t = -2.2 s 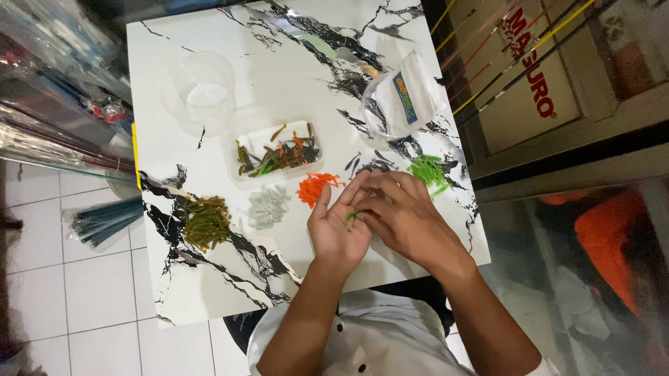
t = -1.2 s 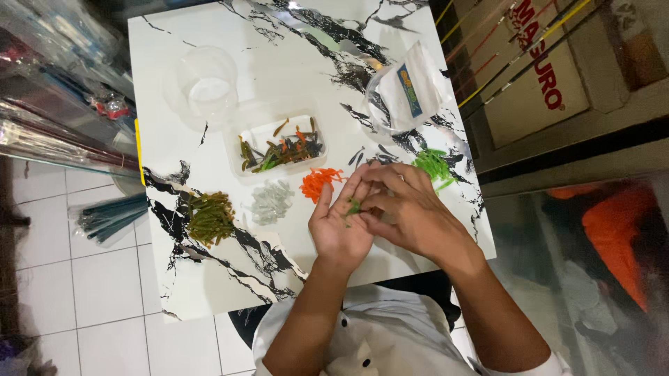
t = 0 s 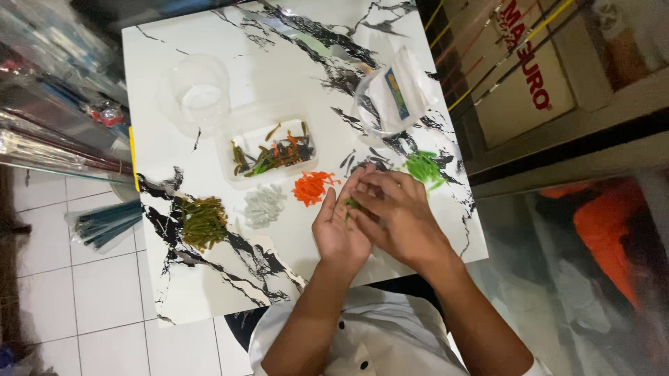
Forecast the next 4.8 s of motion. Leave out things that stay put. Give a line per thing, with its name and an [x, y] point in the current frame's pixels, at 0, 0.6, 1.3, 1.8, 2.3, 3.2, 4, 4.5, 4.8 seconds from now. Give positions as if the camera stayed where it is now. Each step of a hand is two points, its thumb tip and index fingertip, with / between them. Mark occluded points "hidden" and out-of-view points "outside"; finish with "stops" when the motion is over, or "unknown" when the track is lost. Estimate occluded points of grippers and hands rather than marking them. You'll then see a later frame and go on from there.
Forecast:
small bunch of green soft lures: [351, 205] [388, 206] [396, 201] [437, 176] [423, 169] hidden hidden hidden hidden
handful of mixed-color soft lures: [282, 155] [282, 155] [282, 155] [282, 155] [282, 155] [282, 155] [263, 159] [256, 154] [259, 154]
left hand: [329, 189]/[359, 169] [371, 182]/[400, 166] [371, 172]/[408, 156] [349, 166]/[384, 149] [332, 171]/[361, 155] [215, 182]/[209, 164] [226, 170]/[225, 153] stops
right hand: [356, 217]/[353, 201] [400, 215]/[400, 205] [405, 207]/[403, 197] [429, 178]/[430, 172] [416, 170]/[420, 162] [293, 156]/[285, 141] [259, 168]/[264, 156] [256, 163]/[254, 159] [263, 167]/[260, 147]

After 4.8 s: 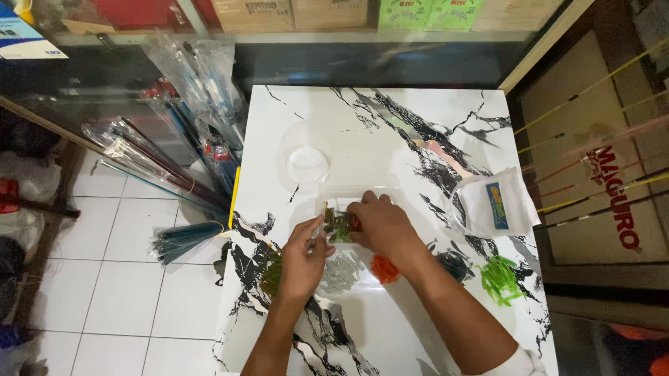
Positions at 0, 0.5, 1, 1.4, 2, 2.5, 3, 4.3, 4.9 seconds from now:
handful of mixed-color soft lures: [347, 222] [343, 224] [362, 203] [357, 201] [357, 217] [353, 232] [380, 246] [332, 314] [263, 340]
left hand: [321, 233]/[321, 215] [321, 234]/[321, 216] [327, 222]/[331, 206] [338, 191]/[359, 180] [343, 201]/[355, 188] [344, 212]/[359, 200] [366, 230]/[381, 224] [319, 297]/[339, 277] [240, 329]/[262, 302]
right hand: [352, 238]/[350, 218] [350, 232]/[344, 224] [359, 210]/[356, 201] [355, 206]/[342, 202] [348, 229]/[339, 226] [367, 229]/[357, 214] [402, 241]/[389, 228] [348, 306]/[344, 298] [271, 284]/[271, 281]

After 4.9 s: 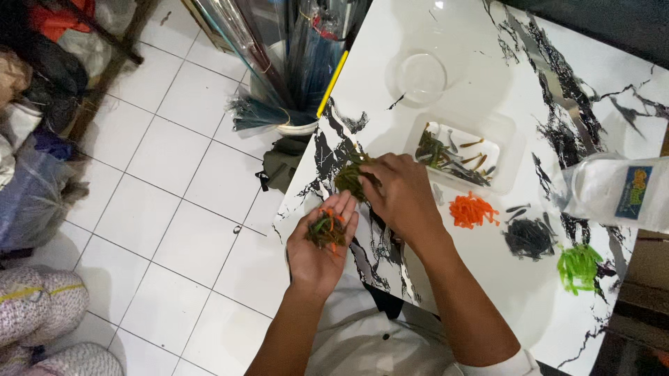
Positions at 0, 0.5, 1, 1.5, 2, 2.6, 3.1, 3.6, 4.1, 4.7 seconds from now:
handful of mixed-color soft lures: [326, 230] [341, 224] [358, 224] [366, 226] [368, 226] [366, 227] [365, 228] [371, 230] [361, 222] [333, 218]
bright green soft lure: [322, 223] [340, 217] [361, 213] [381, 203] [380, 201] [377, 206] [376, 209] [383, 211] [376, 202] [341, 197]
left hand: [313, 210]/[336, 195] [334, 199]/[357, 184] [348, 203]/[370, 187] [358, 205]/[380, 192] [358, 204]/[382, 187] [354, 207]/[377, 191] [357, 205]/[381, 188] [362, 207]/[387, 192] [351, 204]/[376, 184] [319, 200]/[339, 180]
right hand: [363, 179]/[360, 176] [352, 221]/[349, 208] [377, 214]/[374, 211] [390, 214]/[387, 203] [394, 221]/[392, 217] [392, 215]/[389, 203] [390, 217]/[391, 208] [396, 219]/[397, 212] [364, 238]/[368, 225] [364, 202]/[367, 194]

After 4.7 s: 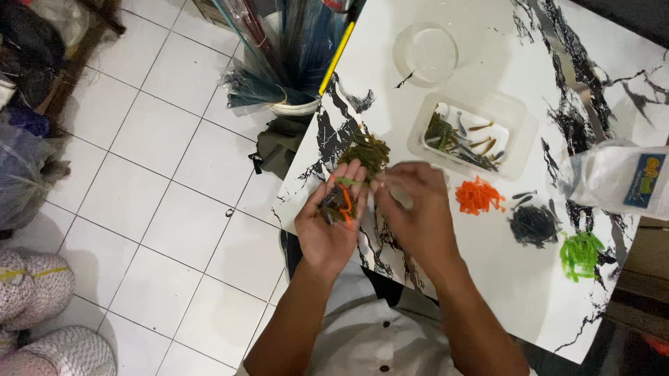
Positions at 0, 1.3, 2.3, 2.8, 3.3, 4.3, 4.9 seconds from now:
right hand: [373, 188]/[377, 179] [340, 213]/[345, 207] [368, 166]/[374, 154] [362, 183]/[366, 170] [357, 201]/[353, 193] [361, 186]/[362, 178] [356, 205]/[357, 197]

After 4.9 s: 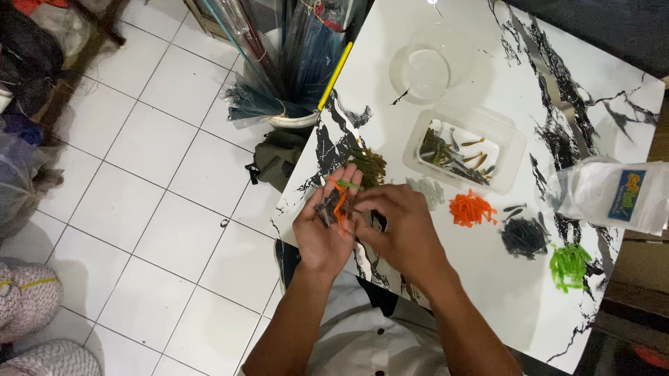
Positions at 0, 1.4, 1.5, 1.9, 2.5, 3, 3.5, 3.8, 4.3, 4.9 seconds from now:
bright green soft lure: [345, 184] [347, 183] [346, 183] [348, 185] [355, 187] [355, 185] [352, 186] [348, 186] [343, 187] [357, 189]
olive-brown soft lure: hidden hidden hidden hidden hidden hidden [359, 203] [358, 205] [369, 165] hidden
right hand: [354, 215]/[356, 207] [354, 221]/[354, 206] [355, 221]/[352, 202] [354, 222]/[353, 213] [362, 217]/[365, 209] [360, 215]/[362, 208] [368, 209]/[365, 202] [369, 207]/[364, 201] [376, 177]/[373, 166] [370, 202]/[369, 188]

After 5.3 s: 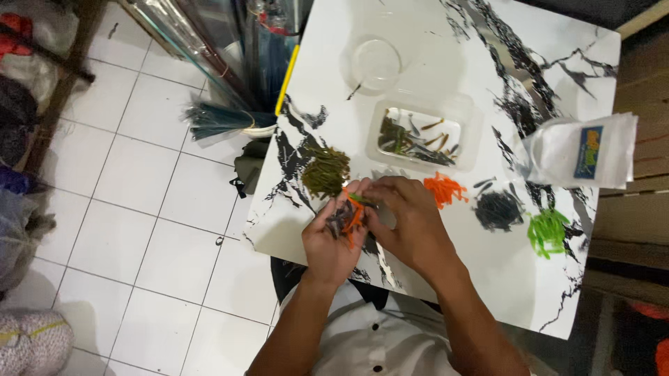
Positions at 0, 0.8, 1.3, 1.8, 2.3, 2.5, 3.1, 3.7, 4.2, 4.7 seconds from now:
handful of mixed-color soft lures: [344, 219] [472, 232] [502, 237] [481, 226] [471, 219] [469, 218] [454, 216] [461, 219] [448, 221] [399, 213]
bright green soft lure: [358, 197] [567, 238] hidden hidden hidden hidden hidden hidden hidden hidden
dark gray soft lure: hidden hidden hidden hidden [500, 220] [510, 221] [543, 218] hidden hidden hidden
orange soft lure: hidden hidden hidden hidden hidden hidden [466, 214] [475, 214] [465, 215] [449, 192]
left hand: [330, 200]/[350, 179] [469, 209]/[492, 202] [505, 213]/[526, 208] [484, 203]/[504, 196] [471, 197]/[489, 186] [470, 197]/[489, 185] [450, 197]/[472, 186] [458, 197]/[480, 188] [451, 197]/[470, 186] [393, 191]/[415, 173]
right hand: [366, 209]/[365, 200] [555, 238]/[562, 232] [565, 245]/[572, 230] [538, 232]/[538, 226] [495, 238]/[509, 221] [498, 236]/[510, 222] [544, 226]/[544, 217] [506, 219]/[508, 207] [470, 216]/[478, 210] [452, 196]/[454, 194]

